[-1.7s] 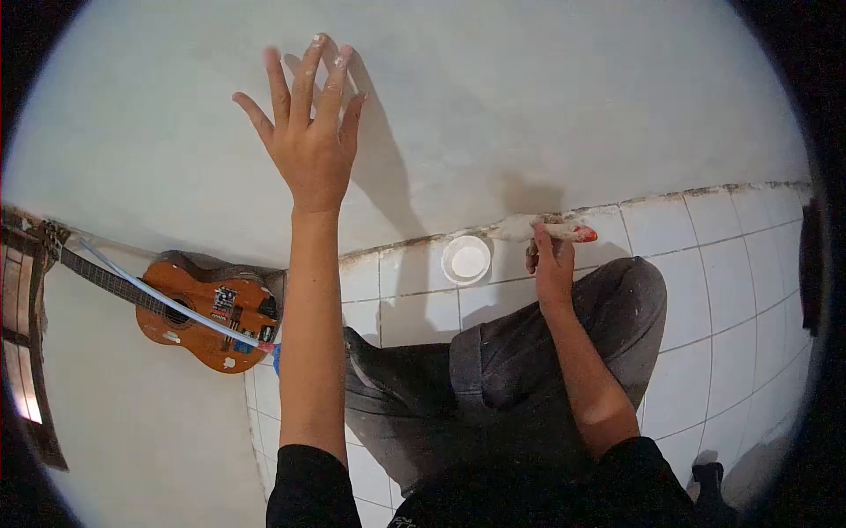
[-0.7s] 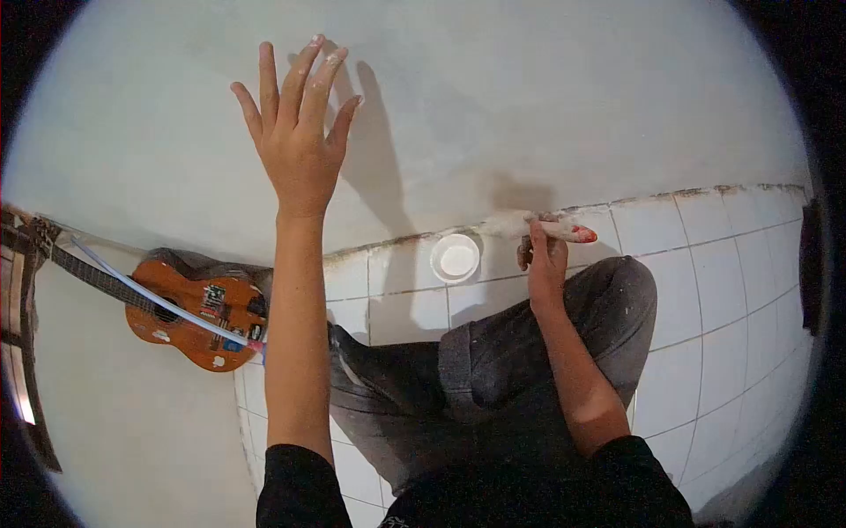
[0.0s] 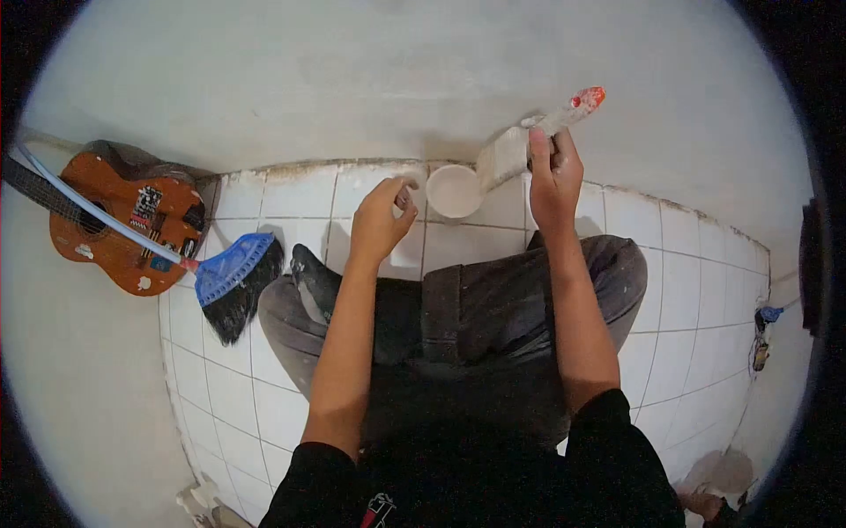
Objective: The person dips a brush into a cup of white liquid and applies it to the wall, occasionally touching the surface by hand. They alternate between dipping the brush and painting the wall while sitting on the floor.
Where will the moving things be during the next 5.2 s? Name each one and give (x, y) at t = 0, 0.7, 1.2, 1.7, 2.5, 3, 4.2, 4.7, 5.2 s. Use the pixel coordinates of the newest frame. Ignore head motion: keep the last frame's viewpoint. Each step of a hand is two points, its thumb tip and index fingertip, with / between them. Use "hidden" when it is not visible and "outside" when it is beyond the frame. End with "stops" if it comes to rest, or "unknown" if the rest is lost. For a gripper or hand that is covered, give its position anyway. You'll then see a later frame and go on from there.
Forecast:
paintbrush with red-tipped handle: (535, 136) (501, 156) (527, 155) (531, 166) (528, 165) (483, 166) (511, 164) (511, 150) (534, 73)
small white paint cup: (455, 193) (455, 193) (457, 197) (471, 209) (454, 193) stops
left hand: (410, 205)/(413, 185) (411, 197)/(411, 183) (431, 197)/(426, 191) (447, 214)/(441, 207) (430, 194)/(423, 193) (434, 197)/(426, 194) (428, 192)/(423, 189) (420, 187)/(413, 189) (419, 187)/(414, 190)
right hand: (539, 132)/(533, 134) (506, 153)/(504, 148) (522, 155)/(522, 147) (530, 161)/(528, 152) (532, 157)/(529, 147) (473, 171)/(482, 158) (548, 151)/(533, 157) (537, 157)/(511, 142) (518, 103)/(516, 76)

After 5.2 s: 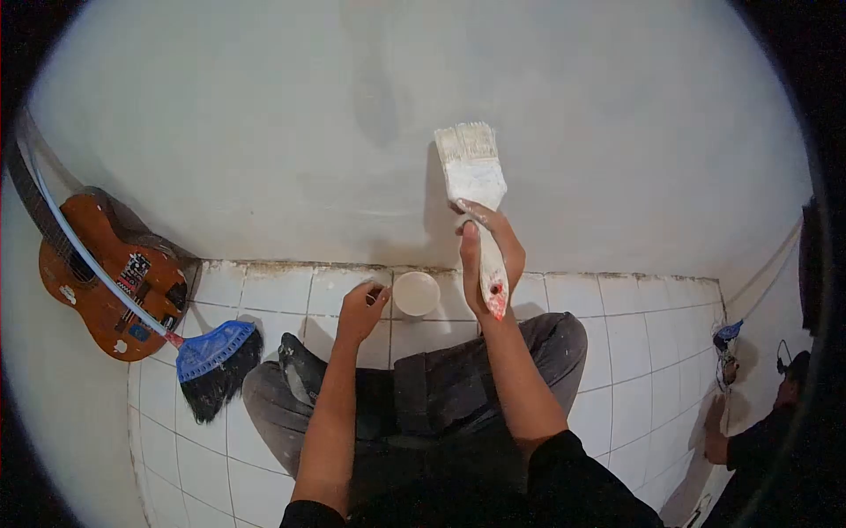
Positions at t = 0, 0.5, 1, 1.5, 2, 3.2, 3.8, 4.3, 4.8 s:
paintbrush with red-tipped handle: (477, 205) (474, 210) (468, 220) (468, 249) (478, 266) (433, 274) (466, 274) (437, 272) (451, 272)
right hand: (466, 227)/(465, 208) (460, 227)/(462, 209) (454, 233)/(458, 217) (467, 258)/(463, 247) (474, 258)/(470, 261) (422, 282)/(429, 275) (492, 261)/(477, 261) (424, 281)/(433, 276) (453, 264)/(450, 269)

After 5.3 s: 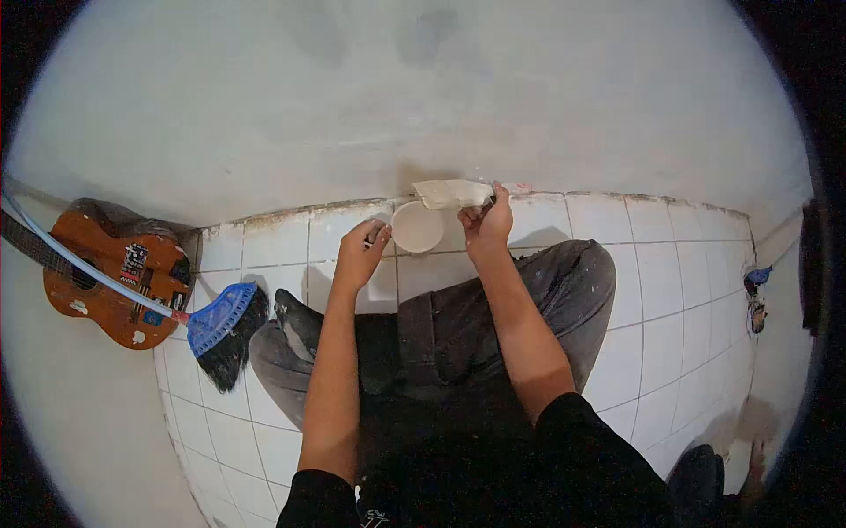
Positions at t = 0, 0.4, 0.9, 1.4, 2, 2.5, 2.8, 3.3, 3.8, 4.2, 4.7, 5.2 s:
paintbrush with red-tipped handle: (469, 194) (467, 192) (467, 191) (462, 192) (455, 194) (461, 151) (459, 139) (486, 101) (453, 54) (451, 40) (429, 173) (434, 161)
right hand: (499, 183)/(484, 189) (491, 182)/(477, 190) (494, 178)/(481, 190) (489, 178)/(475, 189) (479, 182)/(461, 182) (487, 171)/(452, 153) (467, 178)/(449, 155) (479, 158)/(494, 115) (448, 113)/(453, 55) (444, 103)/(455, 34) (430, 211)/(429, 173) (435, 197)/(437, 162)

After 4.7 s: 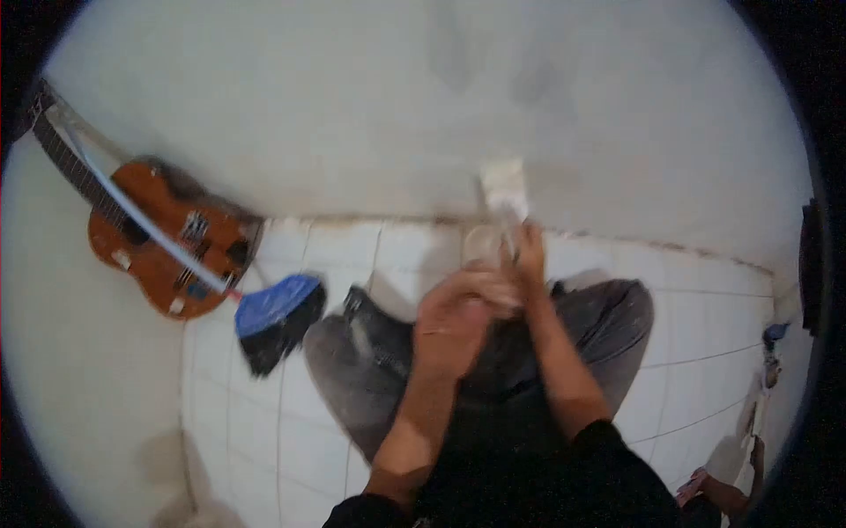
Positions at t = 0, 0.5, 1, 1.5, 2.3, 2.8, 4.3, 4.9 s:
paintbrush with red-tipped handle: (508, 209) (515, 199) (519, 197) (520, 195) (519, 197) (519, 197) (519, 201) (513, 201)
blue broom with black bristles: (275, 309) (275, 309) (275, 309) (275, 309) (275, 309) (274, 307) (264, 436) (264, 366)
left hand: (475, 310)/(496, 293) (648, 436)/(663, 447) (667, 437)/(683, 449) (656, 467)/(680, 479) (627, 427)/(664, 402) (191, 256)/(161, 265) (157, 444)/(170, 448) (165, 311)/(171, 314)

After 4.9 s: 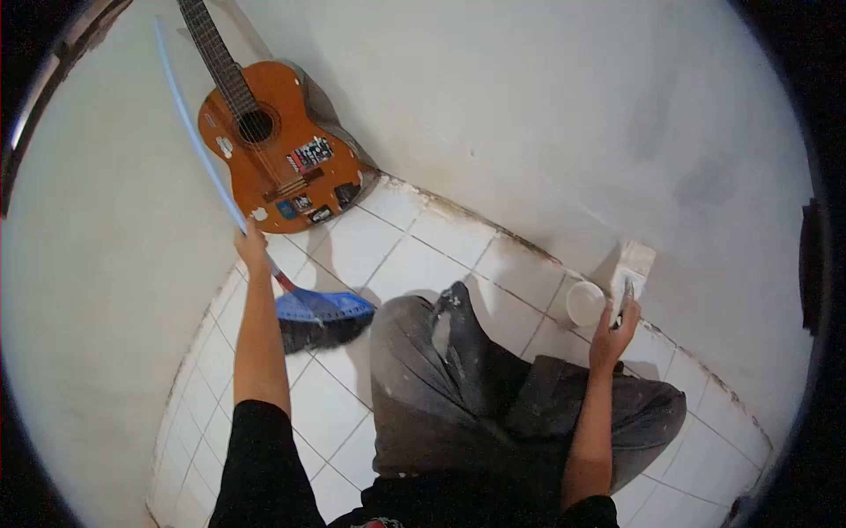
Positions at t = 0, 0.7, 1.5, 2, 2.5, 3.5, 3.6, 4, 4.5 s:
paintbrush with red-tipped handle: (629, 280) (624, 281) (609, 292) (642, 311) (629, 297) (615, 298) (621, 300) (635, 306) (642, 302)
blue broom with black bristles: (317, 309) (308, 247) (313, 242) stops
left hand: (249, 216)/(254, 222) (239, 159)/(244, 166) (517, 279)/(514, 269) (539, 297)/(537, 291) (525, 294)/(526, 285) (526, 295)/(529, 288) stops
right hand: (613, 304)/(627, 285) (609, 306)/(625, 286) (609, 316)/(617, 297) (631, 306)/(637, 299) (613, 298)/(619, 296) (607, 299)/(611, 295) (614, 299)/(622, 289) (658, 307)/(648, 304) (665, 312)/(654, 301)

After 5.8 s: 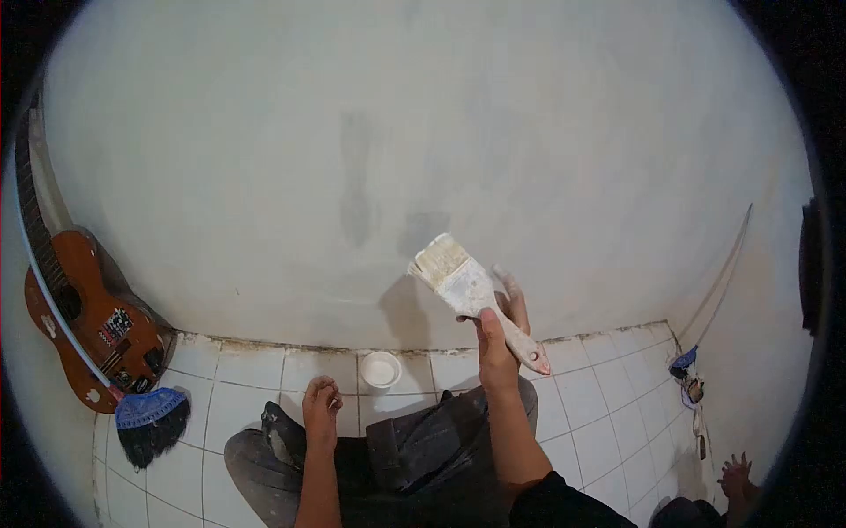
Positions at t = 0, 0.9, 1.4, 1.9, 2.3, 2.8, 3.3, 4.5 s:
paintbrush with red-tipped handle: (473, 294) (505, 124) (457, 210) (502, 114) (463, 212) (468, 128) (450, 237) (473, 164)
right hand: (486, 307)/(487, 279) (519, 141)/(503, 100) (473, 224)/(455, 195) (513, 134)/(498, 92) (480, 224)/(457, 197) (491, 140)/(461, 108) (463, 250)/(438, 218) (492, 179)/(471, 144)

